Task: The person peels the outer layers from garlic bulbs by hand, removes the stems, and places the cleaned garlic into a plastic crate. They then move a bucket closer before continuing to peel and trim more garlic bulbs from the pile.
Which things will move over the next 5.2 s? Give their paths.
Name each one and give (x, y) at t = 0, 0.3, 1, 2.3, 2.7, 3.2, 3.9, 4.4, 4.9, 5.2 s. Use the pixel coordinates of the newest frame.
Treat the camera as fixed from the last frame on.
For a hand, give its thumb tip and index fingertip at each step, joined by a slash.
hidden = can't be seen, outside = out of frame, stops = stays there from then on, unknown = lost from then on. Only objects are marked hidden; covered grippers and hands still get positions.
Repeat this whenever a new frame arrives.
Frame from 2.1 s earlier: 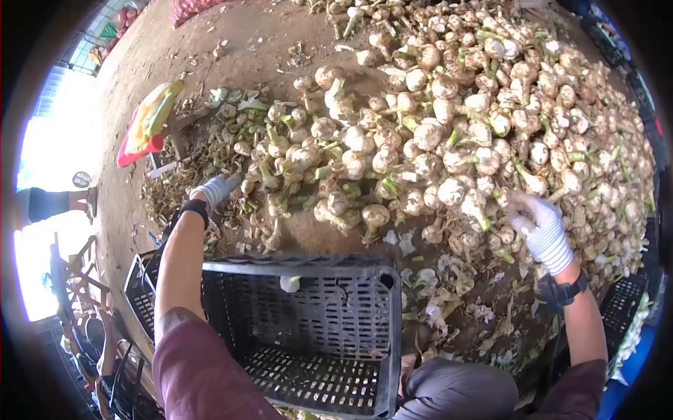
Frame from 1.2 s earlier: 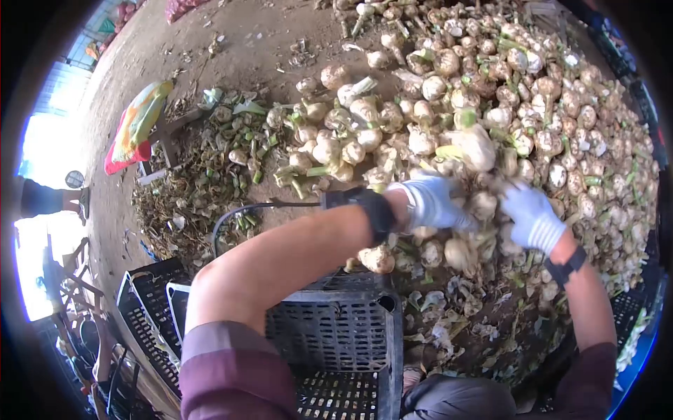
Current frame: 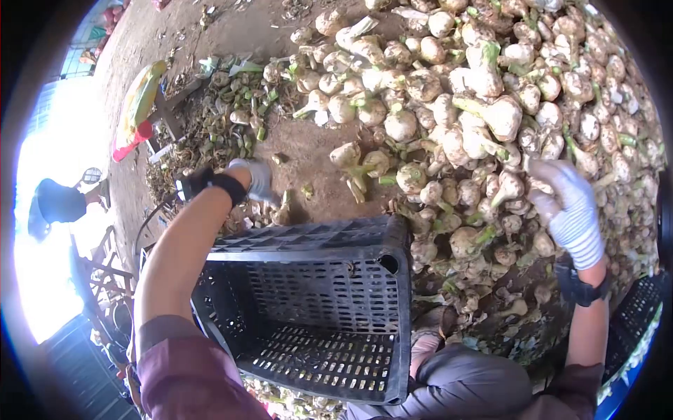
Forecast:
large garlic bulb with green stem: hidden hidden hidden hidden (500, 313) (526, 343) (534, 344) (518, 354) (524, 352) (508, 354)
left hand: (274, 202)/(260, 186) (296, 214)/(288, 206) (501, 244)/(515, 195) (286, 340)/(303, 324) (478, 324)/(480, 291) (522, 355)/(535, 327) (538, 362)/(540, 332) (531, 339)/(529, 341) (526, 353)/(528, 340) (508, 341)/(513, 330)
right hand: (539, 194)/(537, 169) (525, 206)/(521, 185) (495, 264)/(497, 249) (509, 340)/(521, 323) (524, 307)/(520, 301) (542, 337)/(558, 320) (536, 353)/(551, 327) (534, 339)/(546, 325) (527, 359)/(531, 353) (546, 341)/(551, 334)

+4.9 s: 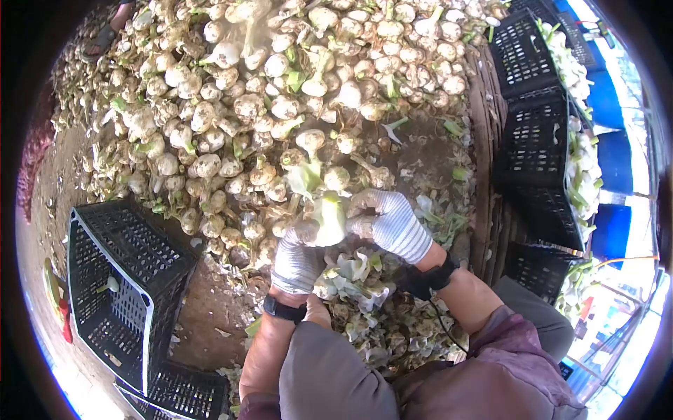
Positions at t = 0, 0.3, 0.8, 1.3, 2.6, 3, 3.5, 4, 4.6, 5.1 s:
large garlic bulb with green stem: (328, 223) (338, 241) (333, 236) (336, 243) (354, 195) (351, 201) (375, 191) (374, 192) (366, 205) (347, 199)
left hand: (310, 222)/(326, 208) (304, 232)/(313, 217) (319, 247)/(317, 214) (320, 244)/(319, 215) (350, 221)/(336, 191) (332, 208)/(334, 195) (345, 222)/(344, 222) (368, 198)/(359, 176) (371, 229)/(353, 185) (347, 203)/(343, 180)
right hand: (350, 224)/(350, 214) (356, 186)/(346, 175) (349, 224)/(352, 218) (352, 226)/(350, 217) (377, 211)/(372, 193) (374, 220)/(367, 203) (400, 185)/(397, 181) (400, 183)/(399, 178) (385, 188)/(384, 173) (373, 211)/(367, 190)

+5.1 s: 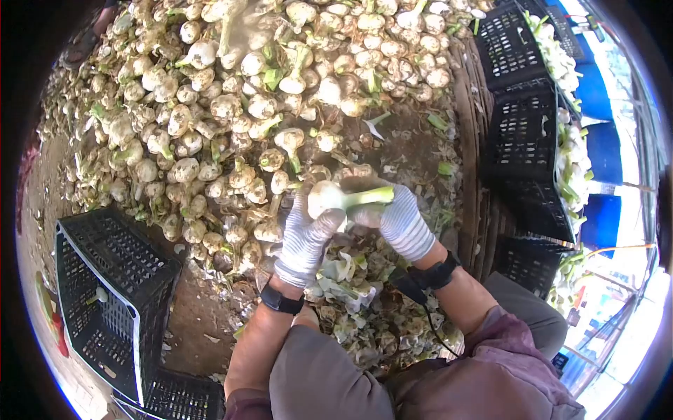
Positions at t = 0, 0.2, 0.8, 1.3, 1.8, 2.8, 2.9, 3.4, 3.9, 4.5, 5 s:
large garlic bulb with green stem: (326, 201) (334, 225) (346, 219) (371, 189) (374, 191) hidden hidden hidden hidden hidden hidden
round garlic bulb with green stem: (319, 175) (319, 175) (319, 175) (319, 175) (319, 175) (319, 175) (319, 175) (298, 203) (304, 219) (287, 215) (291, 224)
left hand: (325, 206)/(322, 180) (315, 204)/(336, 203) (315, 197)/(315, 186) (320, 278)/(319, 257) (359, 221)/(348, 209) (369, 307)/(364, 298) (360, 300)/(359, 289) (311, 219)/(290, 190) (317, 232)/(292, 204) (293, 224)/(281, 197) (260, 215)/(291, 215)
right hand: (353, 212)/(347, 189) (352, 208)/(343, 186) (367, 195)/(352, 186) (393, 169)/(383, 167) (391, 198)/(384, 185) (483, 166)/(478, 148) (380, 181)/(374, 165) (319, 184)/(314, 164) (310, 203)/(312, 176) (307, 225)/(301, 190) (311, 210)/(308, 179)

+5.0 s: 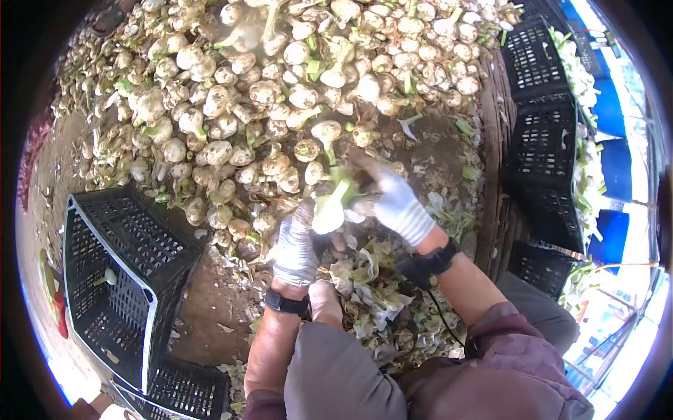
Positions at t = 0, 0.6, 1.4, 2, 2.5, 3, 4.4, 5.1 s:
round garlic bulb with green stem: (328, 214) (350, 196) (320, 252) hidden hidden (323, 255) (311, 262) (322, 292)
small garlic bulb with green stem: (363, 135) (363, 135) (361, 136) (330, 211) (328, 217) (321, 219) (310, 226) (324, 202)
left hand: (306, 202)/(333, 205) (317, 233)/(300, 215) (323, 234)/(324, 219) (347, 225)/(322, 198) (340, 230)/(313, 204) (335, 232)/(325, 212) (310, 243)/(311, 221) (337, 280)/(341, 260)
right hand: (353, 201)/(351, 171) (369, 178)/(364, 182) (368, 137)/(368, 125) (337, 195)/(338, 170) (339, 201)/(334, 174) (347, 213)/(335, 184) (344, 202)/(330, 166) (342, 187)/(339, 186)

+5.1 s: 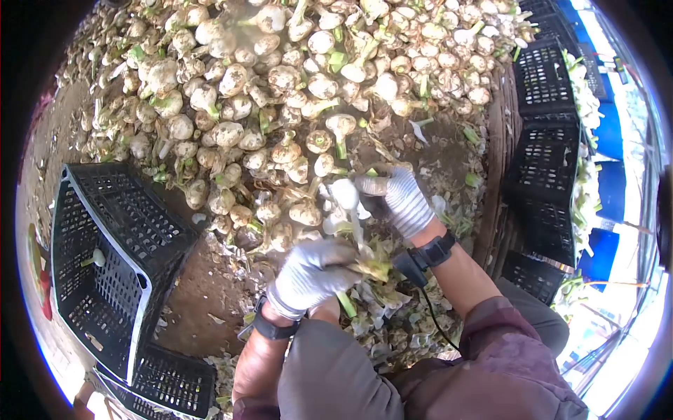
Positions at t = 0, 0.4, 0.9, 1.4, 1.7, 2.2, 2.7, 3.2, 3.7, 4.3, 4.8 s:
round garlic bulb with green stem: (334, 286) (330, 273) (326, 259) (319, 267) (316, 271) (303, 279) (331, 258) (350, 259) hidden hidden (347, 264)
small garlic bulb with green stem: (344, 193) (338, 195) (346, 202) (218, 309) (128, 272) (128, 272) (128, 272) hidden hidden hidden hidden
garlic bulb with long green stem: (306, 213) (306, 213) (306, 213) (306, 213) (306, 213) (301, 216) (328, 217) (354, 223) (361, 224) (367, 214) (350, 229)
left hand: (350, 274)/(356, 254) (336, 234)/(325, 226) (332, 228)/(320, 213) (324, 237)/(323, 231) (324, 252)/(332, 244) (310, 252)/(296, 228) (346, 233)/(321, 195) (371, 238)/(345, 195) (371, 243)/(347, 195) (381, 244)/(353, 190) (329, 220)/(348, 210)
right hand: (361, 180)/(356, 179) (359, 186)/(358, 190) (366, 194)/(363, 200) (283, 261)/(272, 233) (344, 171)/(339, 162) (327, 224)/(316, 200) (343, 252)/(324, 204) (370, 204)/(374, 184) (369, 206)/(373, 174) (388, 207)/(378, 196) (381, 220)/(374, 210)

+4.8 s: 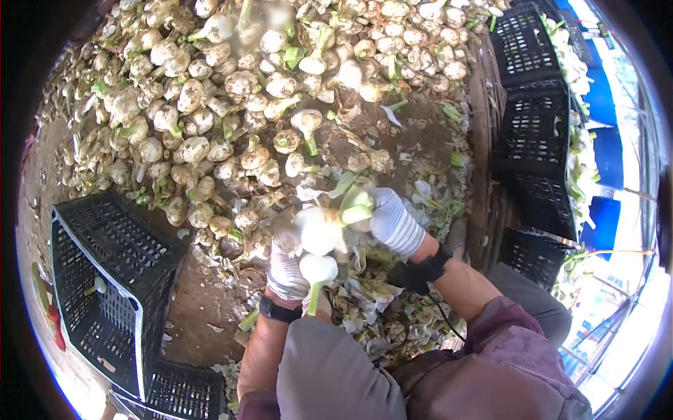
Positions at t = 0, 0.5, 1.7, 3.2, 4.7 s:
round garlic bulb with green stem: (319, 268) (319, 254) (327, 251) (332, 250) (330, 260)
garlic bulb with long green stem: (318, 231) (312, 211) (364, 207) (352, 209) (355, 210)
left hand: (294, 225)/(315, 211) (306, 225)/(316, 215) (334, 223)/(324, 186) (338, 214)/(339, 213) (337, 233)/(334, 208)
right hand: (351, 217)/(342, 207) (343, 224)/(343, 210) (394, 181)/(374, 182) (376, 196)/(370, 191) (385, 207)/(377, 189)

